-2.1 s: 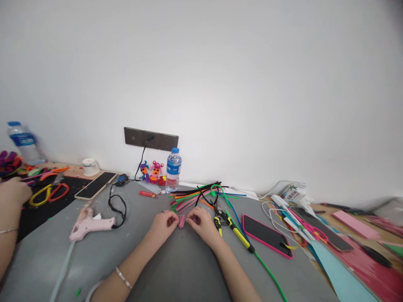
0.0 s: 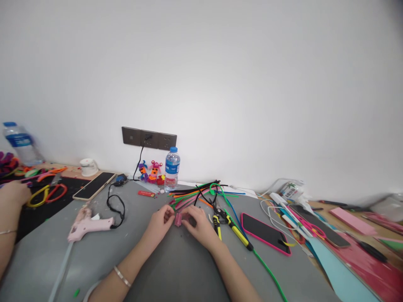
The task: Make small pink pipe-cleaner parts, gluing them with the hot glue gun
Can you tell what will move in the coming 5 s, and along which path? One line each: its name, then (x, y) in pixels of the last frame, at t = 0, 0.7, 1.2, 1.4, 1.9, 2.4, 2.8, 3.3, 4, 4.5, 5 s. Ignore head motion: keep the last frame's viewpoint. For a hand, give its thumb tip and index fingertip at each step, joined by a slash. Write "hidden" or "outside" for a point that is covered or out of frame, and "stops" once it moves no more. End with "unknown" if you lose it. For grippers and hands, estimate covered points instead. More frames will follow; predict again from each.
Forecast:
left hand: (173, 217)/(174, 216) (175, 220)/(177, 219) (175, 220)/(178, 220) (176, 220)/(179, 220) (176, 218)/(178, 218) (175, 221)/(179, 216) (177, 219)/(180, 217) stops
right hand: (184, 221)/(180, 218) (182, 224)/(181, 226) (182, 225)/(180, 223) (180, 224)/(181, 220) (181, 221)/(188, 219) (182, 225)/(182, 212) (182, 225)/(181, 214) (181, 224)/(180, 216) stops

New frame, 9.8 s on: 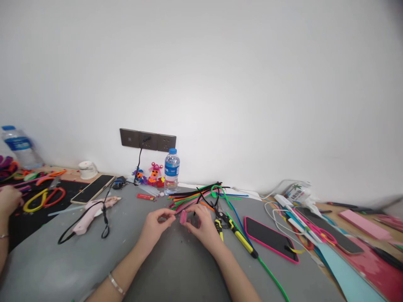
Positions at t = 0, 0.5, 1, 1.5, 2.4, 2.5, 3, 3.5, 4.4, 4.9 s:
small pink pipe-cleaner part: (183, 217) (185, 213) (192, 211) (186, 220) (208, 200) (207, 201) (204, 203) (203, 203) (181, 219) (180, 222)
left hand: (174, 217)/(176, 215) (173, 215)/(178, 215) (179, 224)/(180, 221) (183, 227)/(186, 225) (180, 219)/(179, 219) (180, 219)/(179, 218) (180, 221)/(181, 218) (177, 215)/(180, 217) (178, 214)/(184, 222) (181, 223)/(184, 224)
right hand: (185, 224)/(185, 214) (187, 217)/(187, 210) (196, 214)/(190, 208) (192, 223)/(183, 218) (212, 203)/(203, 196) (211, 203)/(203, 197) (209, 205)/(201, 198) (207, 206)/(200, 199) (182, 226)/(182, 215) (180, 229)/(179, 217)

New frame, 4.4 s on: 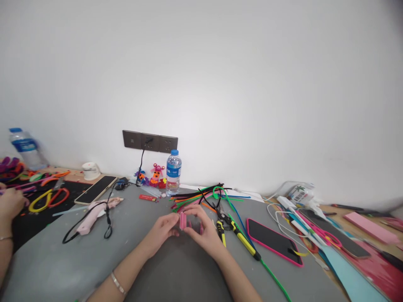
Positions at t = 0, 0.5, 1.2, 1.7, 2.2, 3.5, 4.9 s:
left hand: (180, 215)/(186, 223) (183, 224)/(185, 225) (184, 226)/(181, 222) (184, 226)/(180, 219) (181, 225)/(182, 217) (180, 223)/(182, 219) (178, 225)/(178, 226)
right hand: (184, 227)/(184, 216) (182, 230)/(181, 218) (182, 229)/(183, 216) (183, 227)/(182, 223) (185, 223)/(183, 221) (189, 222)/(188, 222) (187, 224)/(187, 226)

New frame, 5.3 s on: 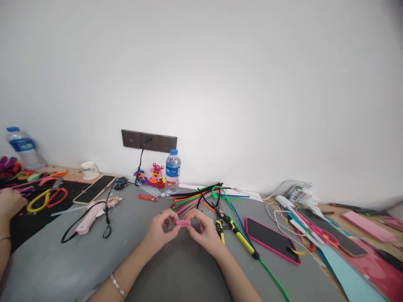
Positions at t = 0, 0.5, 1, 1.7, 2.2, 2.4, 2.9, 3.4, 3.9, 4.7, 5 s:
left hand: (177, 226)/(178, 226) (178, 225)/(180, 222) (180, 224)/(181, 223) (180, 223)/(182, 222) (181, 223)/(178, 224) (180, 224)/(178, 225) (181, 222)/(179, 223) (180, 221)/(181, 223) (172, 213)/(174, 219) (181, 224)/(182, 221) (181, 222)/(182, 222)

